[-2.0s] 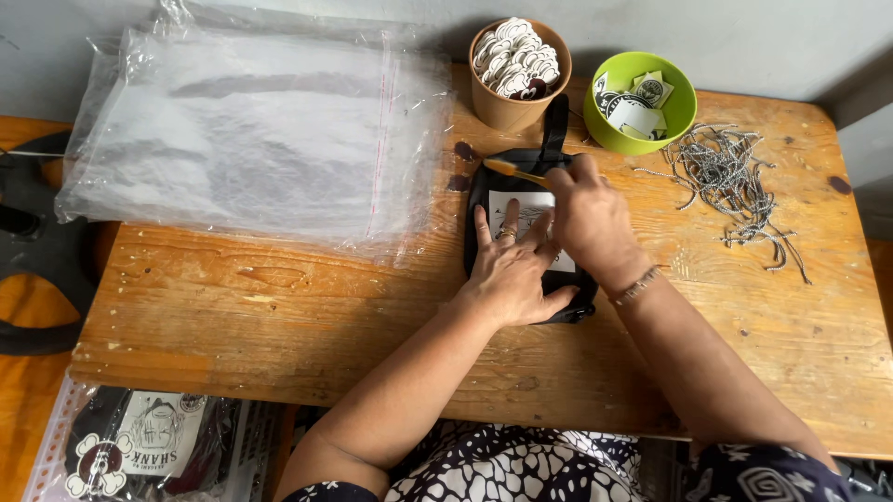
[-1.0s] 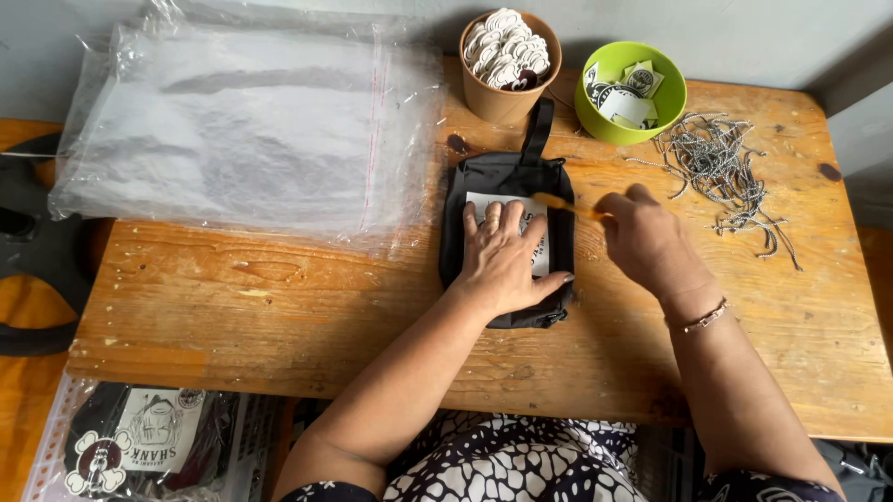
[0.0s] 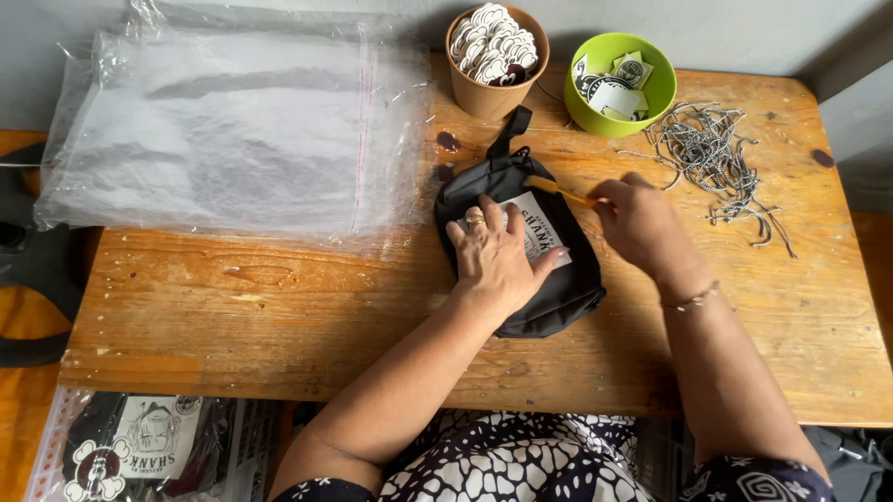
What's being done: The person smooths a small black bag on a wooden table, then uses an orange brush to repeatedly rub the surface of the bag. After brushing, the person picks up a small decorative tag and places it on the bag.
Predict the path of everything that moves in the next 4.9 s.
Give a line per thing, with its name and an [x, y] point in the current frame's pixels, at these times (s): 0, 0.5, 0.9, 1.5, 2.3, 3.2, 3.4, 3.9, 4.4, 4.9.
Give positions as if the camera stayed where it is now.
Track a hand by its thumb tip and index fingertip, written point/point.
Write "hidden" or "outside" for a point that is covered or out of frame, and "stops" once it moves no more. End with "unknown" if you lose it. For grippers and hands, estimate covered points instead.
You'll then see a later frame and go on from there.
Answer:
small black pouch with white label: [519, 247] [526, 245] [537, 242] stops
orange toothbrush: [583, 199] [543, 199] [677, 235] [670, 223] [629, 210] [612, 194] [579, 207] [594, 211] [635, 219] [630, 252]
left hand: [566, 248]/[510, 210] [546, 236]/[517, 199] [551, 236]/[521, 186] [559, 240]/[508, 180] [564, 239]/[511, 181] [553, 240]/[509, 196] [564, 237]/[519, 194] [561, 241]/[516, 191] [562, 241]/[507, 185] [567, 243]/[507, 181]
right hand: [605, 206]/[591, 198] [555, 209]/[552, 207] [710, 242]/[694, 242] [660, 220]/[655, 218] [644, 213]/[631, 204] [632, 209]/[619, 189] [599, 218]/[579, 209] [618, 216]/[604, 207] [671, 228]/[643, 217] [655, 257]/[638, 249]

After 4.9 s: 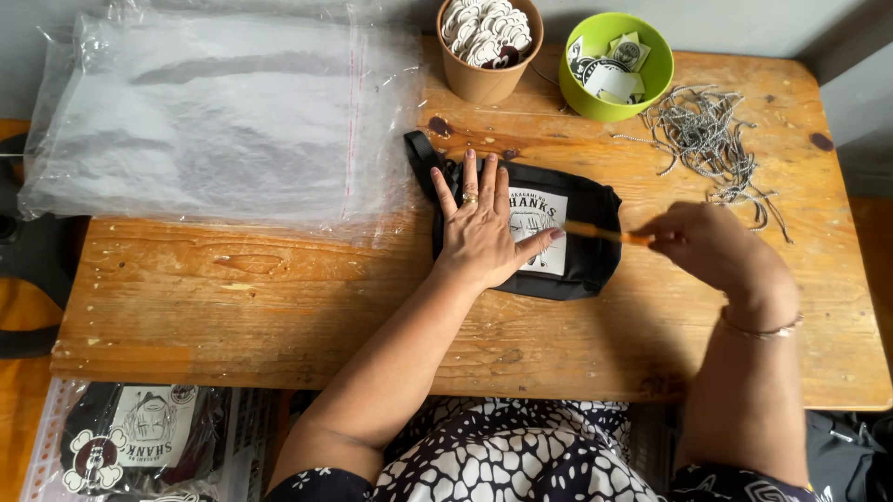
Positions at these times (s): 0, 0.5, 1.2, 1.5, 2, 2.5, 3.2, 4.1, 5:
small black pouch with white label: [529, 229] [528, 226] [530, 225] [529, 226] [527, 228] [528, 227] [547, 251] [532, 278] [503, 283]
orange toothbrush: [625, 237] [630, 212] [643, 186] [623, 199] [574, 189] [598, 200] [609, 214] [578, 180] [601, 175]
left hand: [560, 228]/[501, 166] [562, 260]/[498, 167] [564, 256]/[497, 167] [566, 254]/[497, 171] [569, 252]/[498, 170] [570, 258]/[496, 164] [518, 189]/[483, 147] [511, 200]/[490, 216] [575, 219]/[526, 171]
right hand: [650, 243]/[633, 234] [647, 218]/[632, 207] [657, 193]/[642, 181] [645, 206]/[635, 199] [587, 208]/[575, 197] [625, 215]/[605, 199] [609, 234]/[632, 231] [565, 222]/[570, 212] [613, 179]/[609, 182]

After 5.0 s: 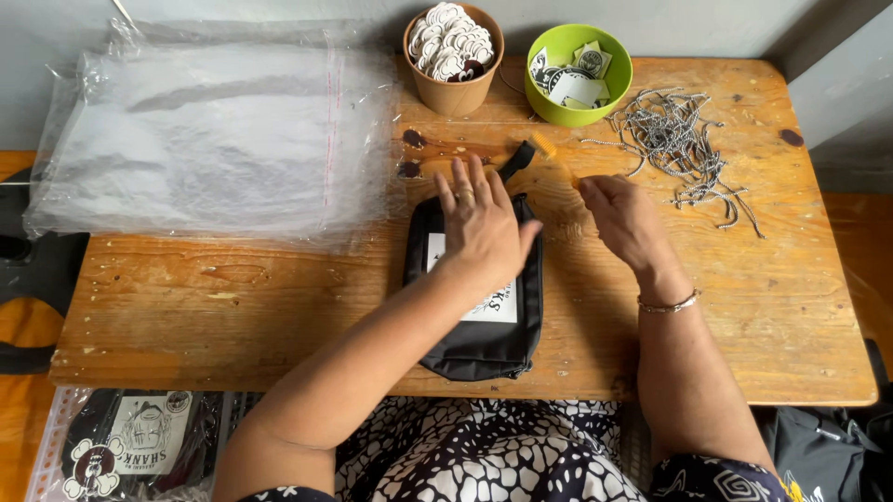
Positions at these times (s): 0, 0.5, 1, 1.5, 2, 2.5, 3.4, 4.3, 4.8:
small black pouch with white label: [473, 286] [464, 282] [460, 285] [459, 286] [457, 287] [458, 285] [451, 275] [445, 263] [455, 243]
orange toothbrush: [572, 179] [575, 173] [569, 175] [543, 204] [579, 174] [596, 168] [544, 211] [575, 213] [555, 202]
left hand: [538, 221]/[491, 177] [548, 255]/[497, 188] [544, 263]/[499, 193] [541, 269]/[501, 195] [540, 270]/[500, 197] [544, 268]/[499, 195] [524, 282]/[473, 173] [504, 202]/[450, 145] [491, 203]/[486, 185]
right hand: [583, 182]/[581, 185] [583, 183]/[582, 173] [576, 182]/[575, 170] [553, 212]/[550, 203] [586, 179]/[583, 175] [606, 182]/[605, 172] [552, 220]/[550, 207] [594, 217]/[586, 209] [564, 209]/[565, 196]

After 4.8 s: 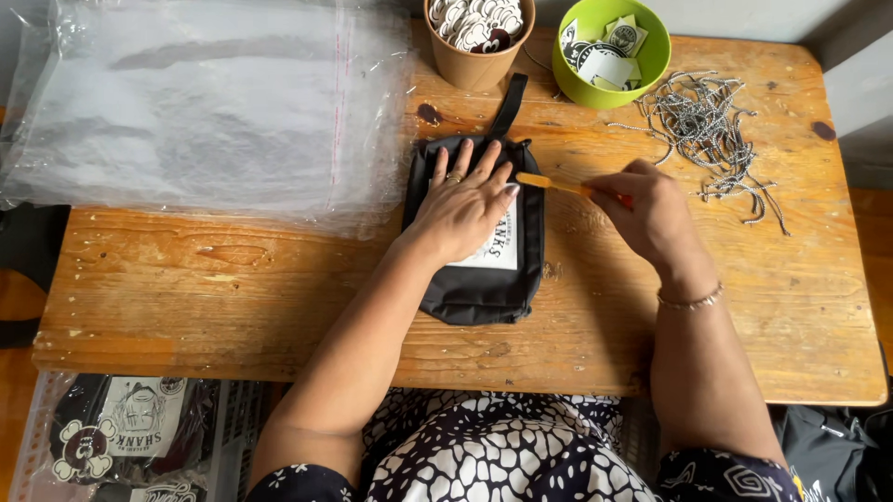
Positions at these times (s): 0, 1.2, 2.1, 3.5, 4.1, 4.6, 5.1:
orange toothbrush: [579, 190] [558, 271] [588, 179] [530, 240] [623, 245] [650, 206] [548, 205]
left hand: [516, 190]/[508, 169] [525, 197]/[513, 161] [509, 187]/[490, 134] [491, 181]/[477, 124] [525, 201]/[525, 163] [531, 204]/[516, 150] [539, 227]/[503, 131]
right hand: [588, 198]/[590, 185] [572, 264]/[554, 264] [589, 184]/[583, 176] [526, 244]/[530, 243] [635, 246]/[626, 243] [654, 211]/[652, 203] [562, 209]/[559, 198]

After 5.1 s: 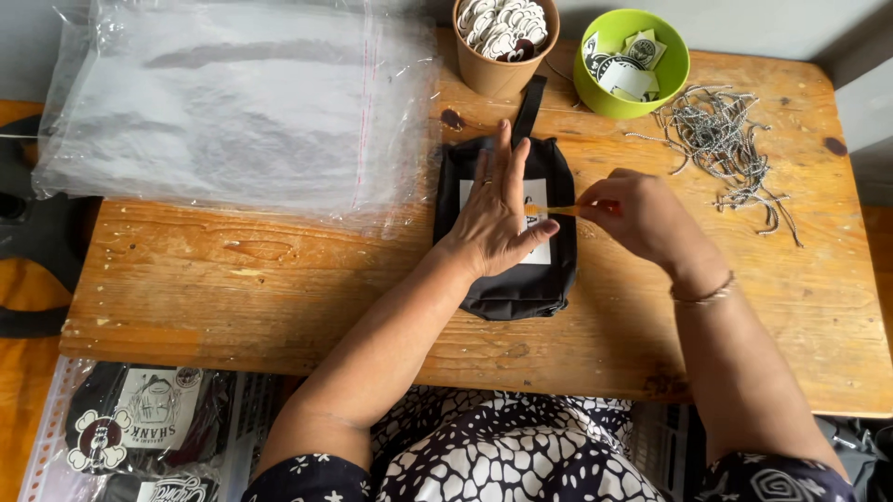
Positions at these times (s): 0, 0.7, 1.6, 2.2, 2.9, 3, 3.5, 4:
small black pouch with white label: [505, 227] [507, 228] [505, 229] [510, 233] [508, 235] [509, 234] [540, 223] [582, 207]
orange toothbrush: [565, 211] [589, 150] [510, 164] [574, 180] [651, 191] [614, 190] [621, 199] [715, 138]
left hand: [560, 230]/[526, 136] [559, 231]/[556, 187] [553, 233]/[556, 198] [567, 242]/[502, 147] [567, 212]/[506, 157] [539, 190]/[510, 153] [529, 143]/[506, 145] [509, 165]/[523, 162]
right hand: [578, 215]/[576, 203] [593, 150]/[591, 144] [521, 164]/[530, 162] [586, 181]/[592, 180] [670, 201]/[672, 198] [632, 202]/[631, 195] [602, 234]/[612, 215] [677, 169]/[682, 155]

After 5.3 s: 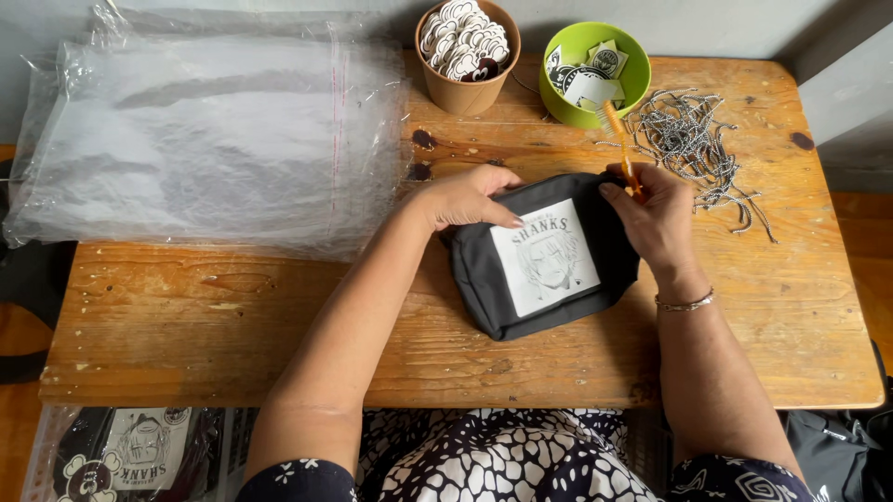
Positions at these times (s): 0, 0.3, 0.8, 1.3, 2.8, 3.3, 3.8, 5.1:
small black pouch with white label: [544, 257] [528, 242] [518, 238] [518, 237] [507, 241] [506, 241] [511, 245] [517, 249]
orange toothbrush: [625, 156] [598, 163] [593, 194] [604, 181] [576, 186] [615, 222] [647, 176] [609, 209]
left hand: [528, 232]/[536, 201] [493, 194]/[502, 156] [533, 257]/[468, 200] [531, 257]/[466, 197] [544, 272]/[504, 207] [537, 283]/[510, 204] [535, 289]/[517, 207] [547, 297]/[529, 221]
right hand: [603, 188]/[613, 169] [589, 184]/[606, 170] [609, 196]/[610, 198] [618, 188]/[618, 186] [589, 193]/[589, 182] [625, 222]/[623, 220] [645, 180]/[646, 169] [616, 209]/[617, 202]

